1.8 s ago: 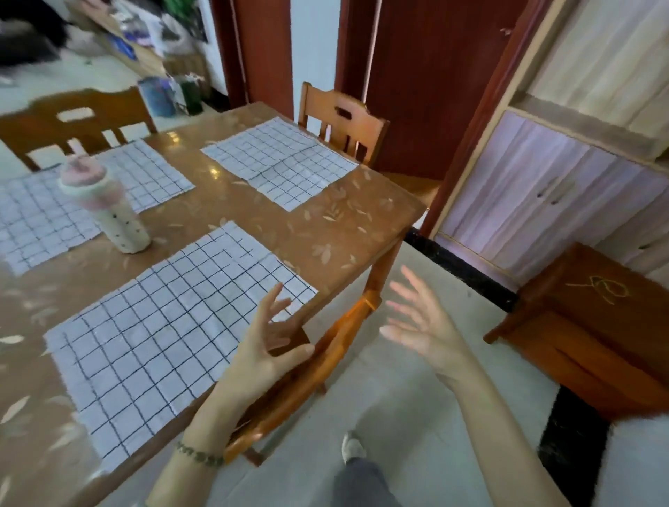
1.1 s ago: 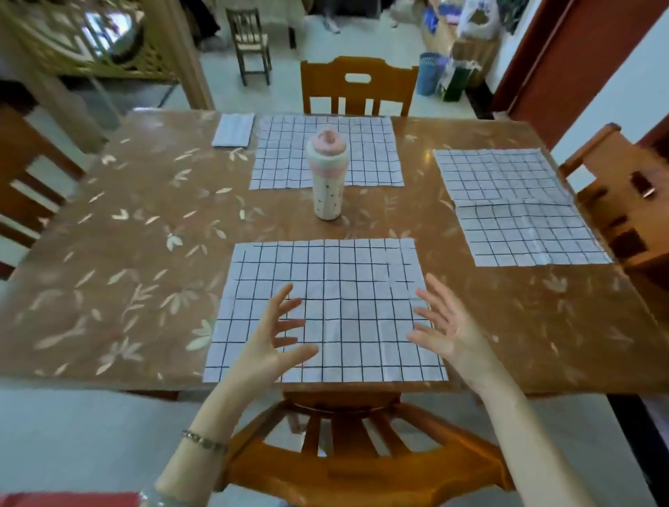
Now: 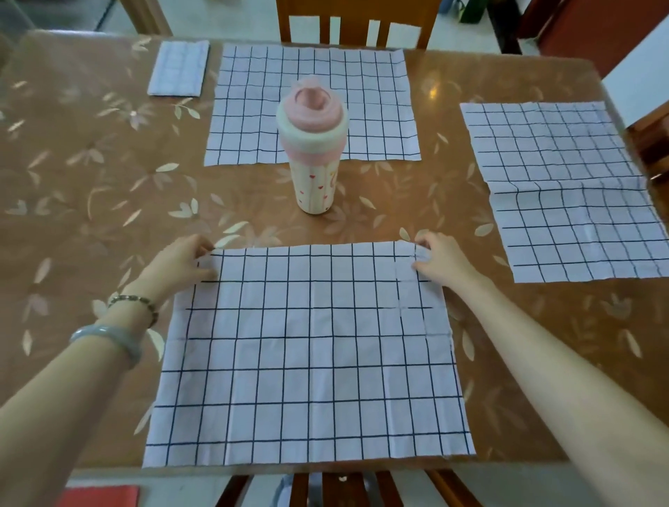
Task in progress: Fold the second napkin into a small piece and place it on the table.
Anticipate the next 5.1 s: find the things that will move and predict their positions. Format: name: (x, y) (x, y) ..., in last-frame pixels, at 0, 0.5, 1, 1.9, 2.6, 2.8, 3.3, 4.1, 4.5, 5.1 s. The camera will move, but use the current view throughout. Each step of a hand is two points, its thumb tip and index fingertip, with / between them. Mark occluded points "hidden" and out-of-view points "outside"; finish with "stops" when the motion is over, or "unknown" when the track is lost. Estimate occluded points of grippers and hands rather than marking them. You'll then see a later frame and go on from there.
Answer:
white grid-pattern napkin: (311, 341) (321, 315) (328, 356) (335, 380) (333, 367) (335, 364) stops
left hand: (213, 277)/(209, 254) (197, 244)/(190, 252) (187, 386)/(185, 389) (194, 343)/(199, 344) (200, 332)/(195, 331) (216, 321)/(201, 311) (316, 345)/(306, 317) (298, 347)/(277, 313) (278, 354)/(253, 318) (228, 361)/(187, 348)
right hand: (416, 266)/(416, 251) (448, 231)/(451, 236) (485, 376)/(466, 367) (483, 328)/(468, 319) (449, 304)/(451, 309) (455, 302)/(453, 303) (326, 347)/(327, 315) (361, 339)/(364, 304) (387, 342)/(396, 307) (347, 361)/(347, 330)

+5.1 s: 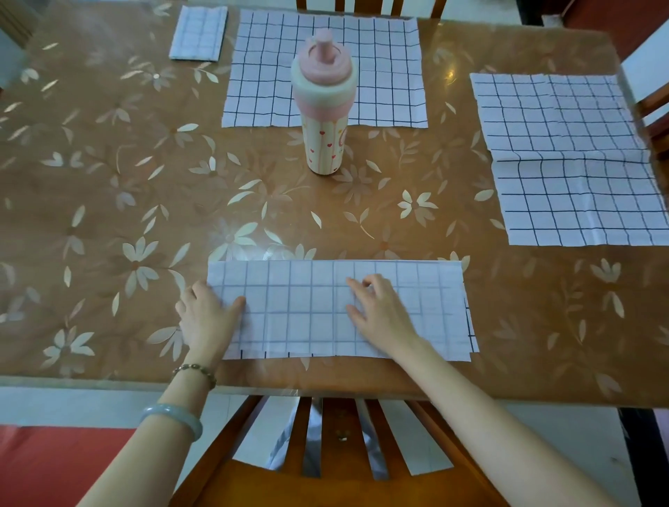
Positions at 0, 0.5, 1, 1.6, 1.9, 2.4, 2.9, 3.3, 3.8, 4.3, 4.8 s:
white grid-pattern napkin: (338, 309) (332, 309) (305, 303) (366, 305) (368, 307) (377, 308) (374, 308) (375, 308) (372, 308) stops
left hand: (242, 300)/(207, 287) (223, 290)/(200, 267) (216, 283)/(217, 238) (399, 298)/(408, 251) (411, 308)/(418, 270) (344, 297)/(318, 259) (339, 301)/(317, 271) (336, 299)/(317, 265) (354, 306)/(336, 274) (334, 305)/(299, 272) (324, 301)/(310, 280)
right hand: (348, 303)/(349, 278) (327, 318)/(333, 274) (298, 317)/(304, 271) (430, 290)/(422, 290) (436, 278)/(415, 292) (427, 296)/(427, 289) (343, 288)/(351, 264) (419, 285)/(437, 261) (388, 305)/(399, 283) (381, 304)/(379, 272) (367, 320)/(370, 274)

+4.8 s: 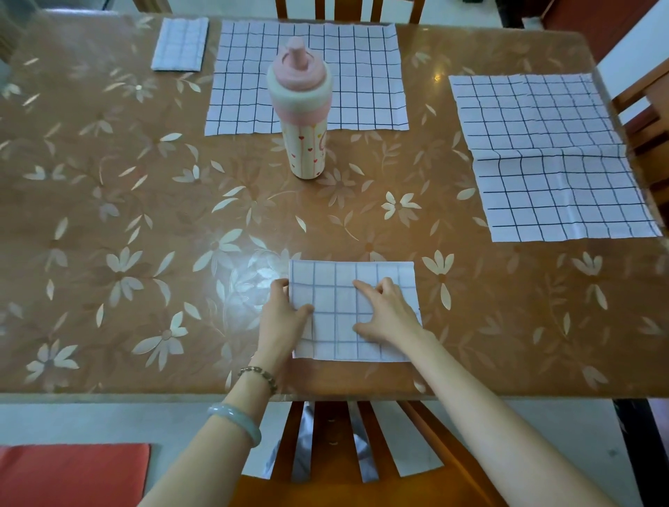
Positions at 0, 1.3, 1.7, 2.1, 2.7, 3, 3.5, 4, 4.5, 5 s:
white grid-pattern napkin: (352, 310) (336, 308) (337, 308) (340, 311) (337, 310) (337, 311) (337, 312) (335, 311) (337, 312) (344, 309)
left hand: (309, 305)/(295, 284) (339, 327)/(330, 278) (376, 329)/(361, 296) (329, 301)/(314, 270) (334, 306)/(315, 272) (319, 347)/(306, 309) (341, 302)/(323, 268) (330, 340)/(310, 301) (324, 308)/(303, 291) (327, 305)/(325, 309)
right hand: (353, 321)/(354, 276) (342, 290)/(340, 274) (362, 296)/(364, 307) (365, 304)/(370, 278) (346, 295)/(358, 266) (347, 296)/(359, 267) (345, 297)/(357, 270) (346, 297)/(356, 266) (360, 321)/(371, 303) (355, 318)/(370, 293)

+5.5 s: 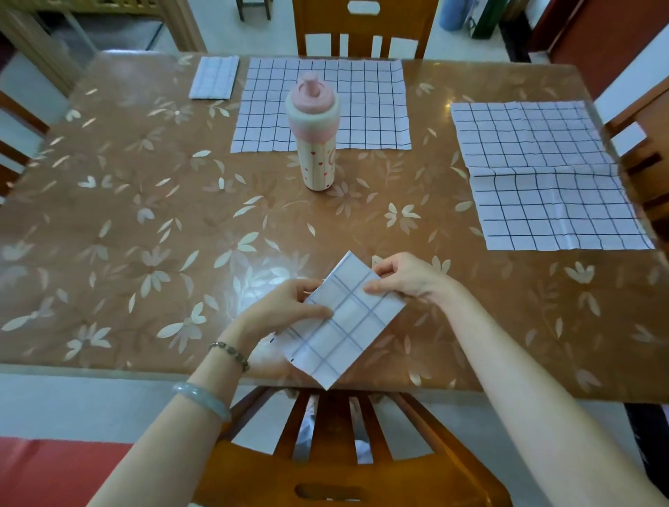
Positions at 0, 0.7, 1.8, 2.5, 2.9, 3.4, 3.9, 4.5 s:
white grid-pattern napkin: (338, 319) (340, 296) outside outside outside outside outside outside
left hand: (331, 314)/(337, 301) (292, 299)/(299, 292) outside outside outside outside outside outside
right hand: (362, 291)/(362, 286) (384, 297)/(387, 296) outside outside outside outside outside outside

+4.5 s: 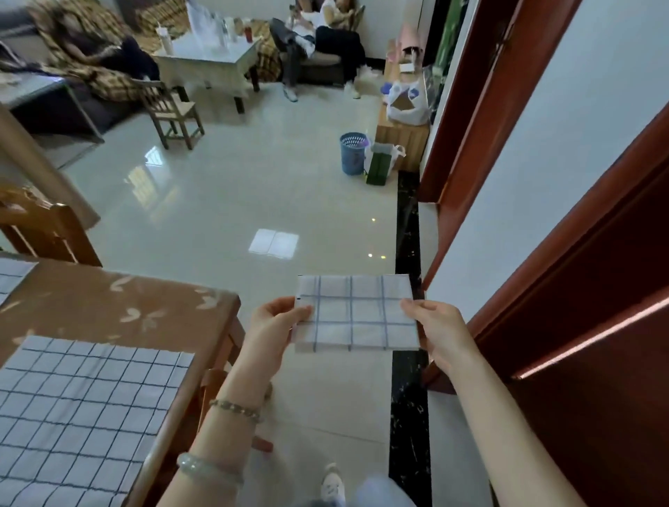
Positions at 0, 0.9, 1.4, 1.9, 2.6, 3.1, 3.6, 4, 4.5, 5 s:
white grid-pattern napkin: (355, 313) (257, 174) (170, 152) (85, 139) outside outside outside outside outside outside
left hand: (311, 313)/(311, 307) (238, 186)/(233, 186) (150, 160)/(143, 169) (65, 147)/(59, 151) outside outside outside outside outside outside
right hand: (400, 301)/(397, 309) (273, 157)/(274, 163) (182, 135)/(184, 141) (97, 125)/(101, 131) outside outside outside outside outside outside

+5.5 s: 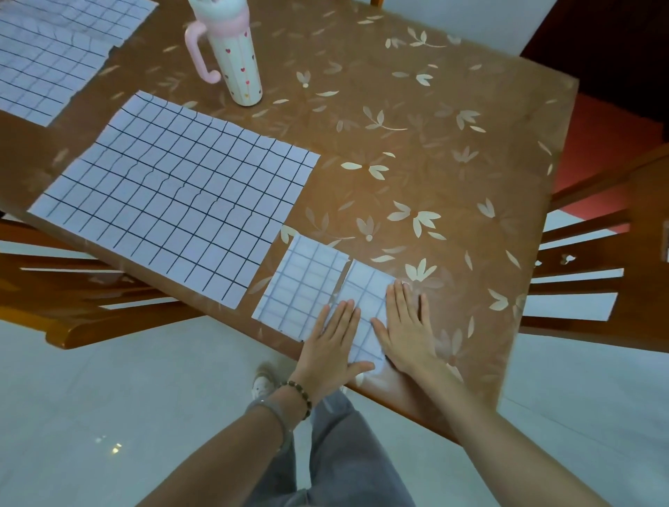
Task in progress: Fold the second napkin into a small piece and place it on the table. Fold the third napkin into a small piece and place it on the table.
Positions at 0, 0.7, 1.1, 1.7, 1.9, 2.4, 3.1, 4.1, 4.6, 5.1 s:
white grid-pattern napkin: (182, 192) (182, 192) (182, 192) (182, 192) (182, 192) (182, 192) (198, 207) (167, 175) (193, 219) (186, 221)
left hand: (372, 356)/(344, 321) (164, 258)/(174, 205) outside outside outside (59, 98)/(77, 55) (149, 105)/(158, 93) (93, 59)/(97, 59) unknown
right hand: (376, 315)/(394, 292) (213, 241)/(225, 176) outside outside (38, 159)/(64, 83) (161, 139)/(189, 96) (298, 158)/(308, 150) (285, 137)/(285, 137) (266, 259)/(257, 245) (258, 295)/(246, 275)

